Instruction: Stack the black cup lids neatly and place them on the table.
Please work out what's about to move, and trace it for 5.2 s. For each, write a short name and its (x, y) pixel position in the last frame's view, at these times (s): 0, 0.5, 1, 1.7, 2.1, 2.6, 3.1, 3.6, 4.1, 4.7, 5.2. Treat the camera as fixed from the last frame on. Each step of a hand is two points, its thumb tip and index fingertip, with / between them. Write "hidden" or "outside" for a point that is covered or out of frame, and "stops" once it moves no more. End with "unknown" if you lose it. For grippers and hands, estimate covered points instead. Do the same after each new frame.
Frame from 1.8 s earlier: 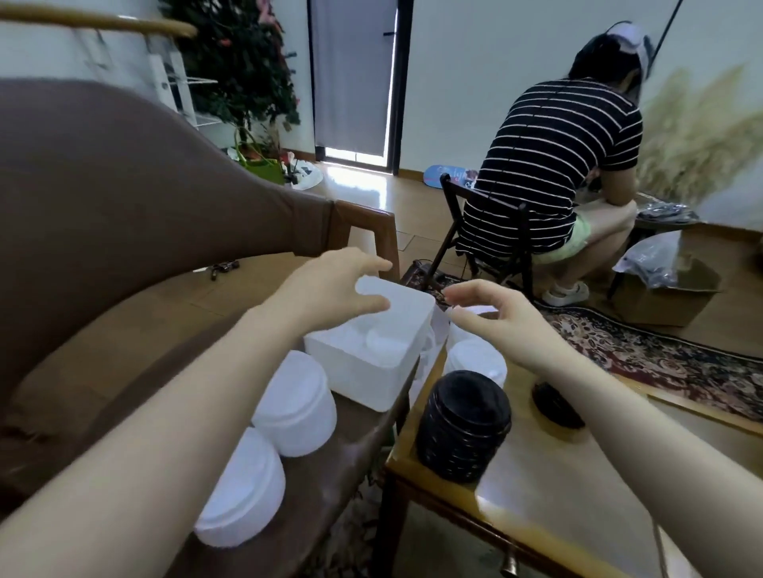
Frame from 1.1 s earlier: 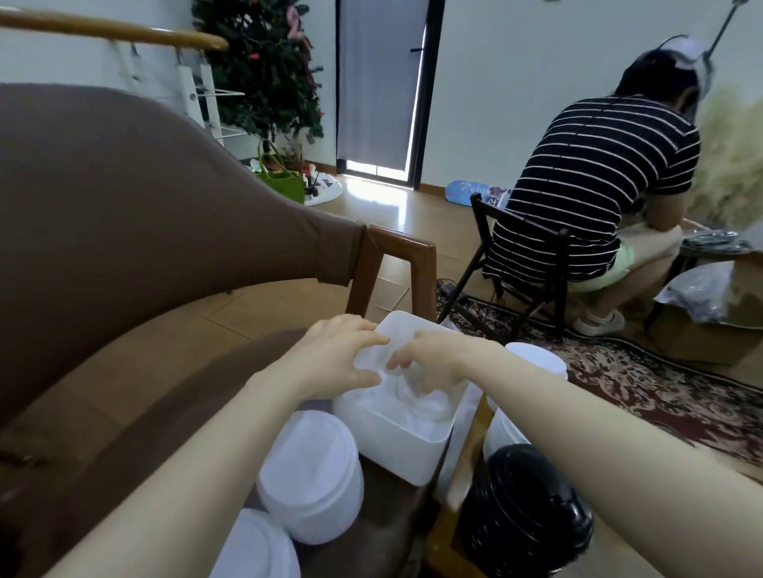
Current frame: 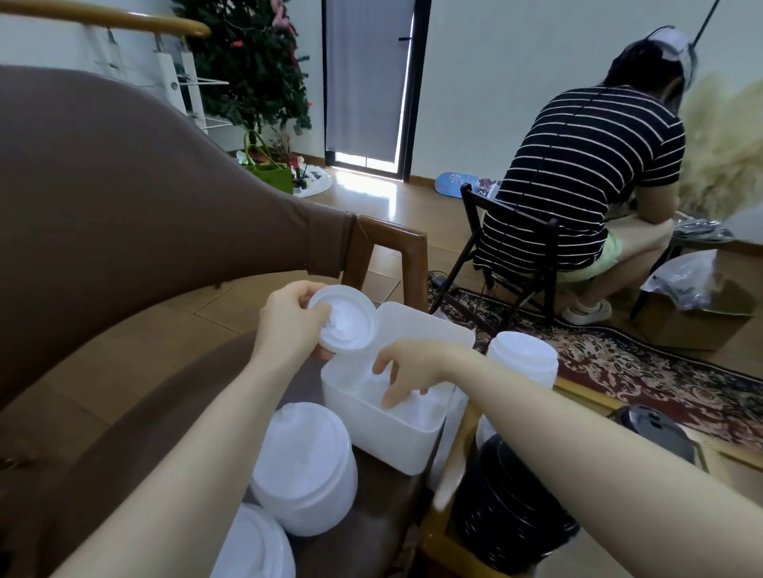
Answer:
tall stack of black cup lids: (510, 515) (510, 515) (510, 515) (510, 515) (510, 515) (510, 515) (510, 515) (510, 515) (510, 515) (532, 498) (570, 532)
white cup lid: (343, 318) (368, 287) (695, 489) outside (715, 507) (588, 388) (542, 388) (538, 398) (548, 409) hidden hidden
white cup lid: (411, 409) (453, 335) (748, 566) outside (713, 527) (591, 400) (543, 395) (539, 405) hidden hidden hidden
left hand: (325, 303)/(327, 287) (349, 267)/(356, 250) (660, 430)/(683, 414) (669, 531)/(713, 526) outside/(723, 488) (615, 434)/(583, 340) (562, 427)/(519, 350) (562, 426)/(513, 360) (542, 401)/(513, 357) (562, 486)/(487, 438) (618, 524)/(551, 465)
right hand: (384, 401)/(374, 369) (471, 313)/(477, 321) outside/(739, 479) outside (729, 504)/(750, 495) (615, 434)/(613, 379) (560, 409)/(557, 379) (561, 423)/(558, 397) (603, 463)/(589, 451) (565, 489)/(546, 482) (619, 523)/(582, 504)

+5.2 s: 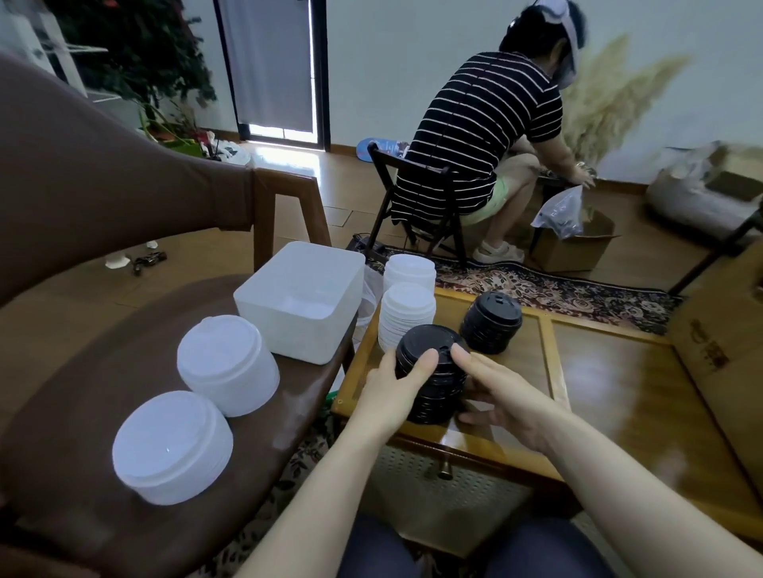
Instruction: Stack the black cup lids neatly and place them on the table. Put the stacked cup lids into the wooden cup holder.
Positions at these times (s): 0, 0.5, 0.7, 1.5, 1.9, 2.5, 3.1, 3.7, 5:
tall stack of black cup lids: (432, 372) (470, 380) (472, 377) (474, 375) (472, 373) (496, 377) (517, 374) (556, 357) outside
left hand: (441, 343)/(420, 335) (490, 349)/(462, 341) (493, 346)/(466, 340) (488, 342)/(458, 336) (475, 347)/(464, 340) (496, 345)/(481, 356) (517, 341)/(499, 355) (555, 318)/(536, 326) outside
right hand: (449, 348)/(438, 352) (494, 355)/(479, 357) (493, 354)/(481, 351) (494, 356)/(483, 352) (491, 360)/(483, 353) (520, 359)/(512, 367) (544, 355)/(534, 361) (589, 343)/(574, 339) outside

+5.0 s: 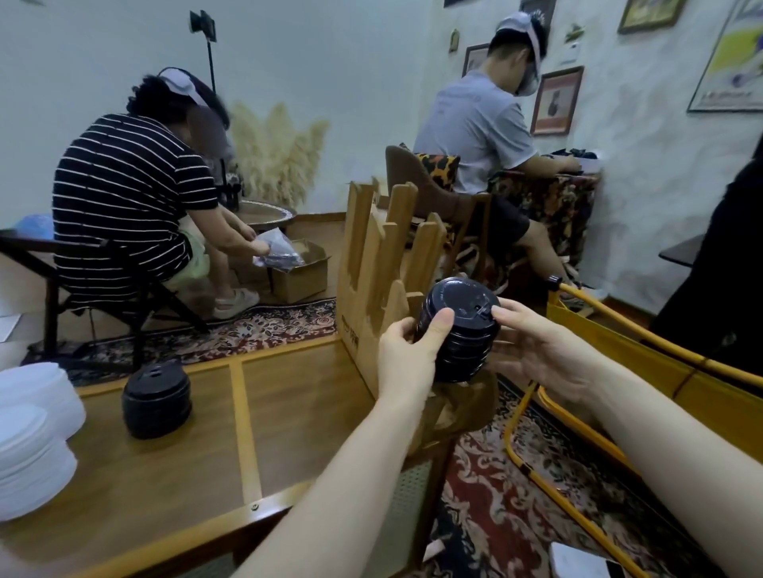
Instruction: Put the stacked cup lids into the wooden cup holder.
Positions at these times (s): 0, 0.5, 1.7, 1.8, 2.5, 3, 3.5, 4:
tall stack of black cup lids: (460, 329) (448, 345) (440, 368) (440, 367) (436, 375) (439, 374) (433, 375) (399, 382)
left hand: (451, 305)/(417, 313) (439, 324)/(408, 336) (434, 355)/(402, 362) (438, 354)/(405, 362) (411, 364)/(398, 356) (422, 372)/(420, 354) (387, 382)/(380, 352) (208, 422)/(194, 382)
right hand: (487, 314)/(470, 303) (473, 331)/(460, 321) (462, 360)/(449, 357) (464, 362)/(450, 357) (454, 369)/(451, 357) (460, 365)/(456, 348) (440, 370)/(435, 341) (268, 410)/(259, 374)

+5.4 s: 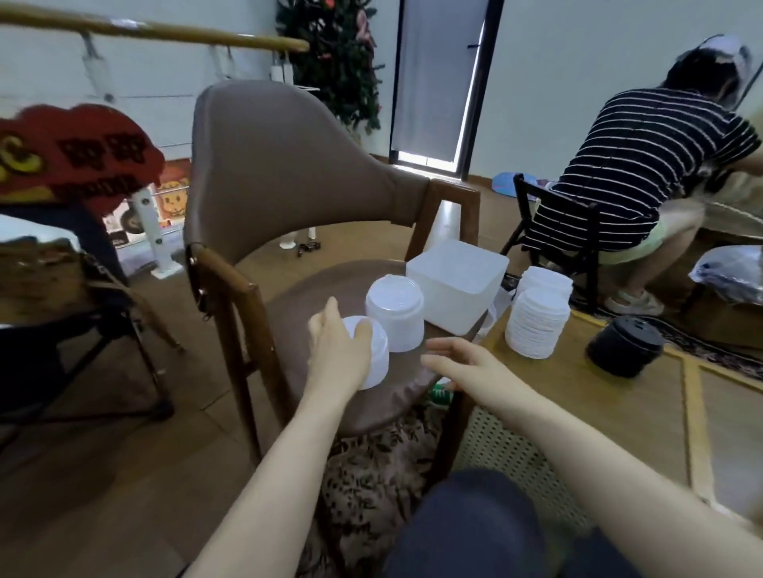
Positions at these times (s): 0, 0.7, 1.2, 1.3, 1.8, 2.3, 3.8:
short stack of white cup lids: (367, 352) (369, 343) (391, 267) (393, 266) (398, 284) (395, 283) outside
stack of white cup lids: (396, 312) (396, 312) (396, 312) (396, 312) (396, 312) (394, 326) outside
left hand: (358, 316)/(329, 292) (356, 327)/(330, 317) (372, 254)/(383, 264) (375, 251)/(379, 256) (382, 269)/(378, 271) (380, 261)/(400, 286) outside
right hand: (420, 355)/(421, 342) (377, 341)/(383, 349) (409, 265)/(417, 273) (410, 256)/(419, 265) (415, 269)/(426, 288) (408, 268)/(415, 298) outside

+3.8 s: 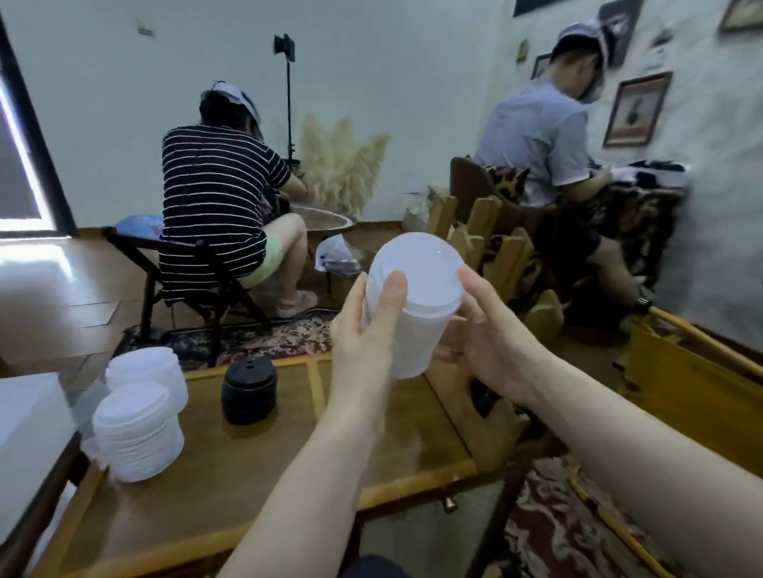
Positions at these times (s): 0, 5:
short stack of white cup lids: (416, 284) (541, 200)
stack of white cup lids: (411, 346) (505, 205)
left hand: (401, 267)/(378, 256) (531, 204)/(486, 251)
right hand: (449, 268)/(416, 281) (553, 204)/(538, 231)

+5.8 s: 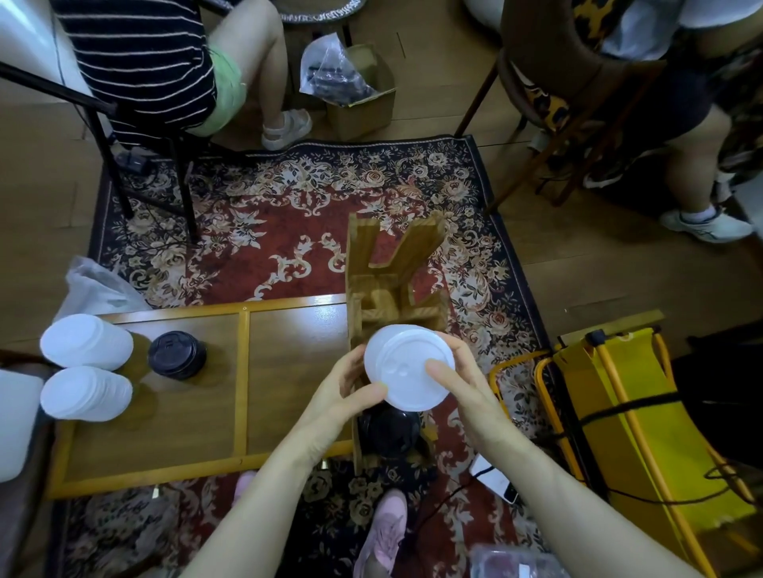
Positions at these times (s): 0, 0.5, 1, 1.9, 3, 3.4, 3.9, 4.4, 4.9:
short stack of white cup lids: (412, 368) (404, 355) (398, 356) (388, 358) (315, 401) hidden hidden hidden hidden
ribbed stack of white cup lids: (86, 394) (86, 394) (86, 394) (86, 394) (86, 394) (86, 394) (85, 393) (97, 393) (69, 391)
left hand: (393, 391)/(375, 343) (383, 363)/(373, 338) (386, 364)/(380, 346) (367, 356)/(353, 341) outside outside (40, 396)/(38, 410) (68, 391)/(81, 395) (27, 391)/(33, 386)
right hand: (428, 368)/(421, 340) (424, 369)/(424, 349) (415, 353)/(410, 345) (421, 352)/(424, 337) (74, 293)/(58, 254) (83, 337)/(61, 297) (61, 375)/(91, 364) (71, 393)/(77, 384) (43, 396)/(75, 371)

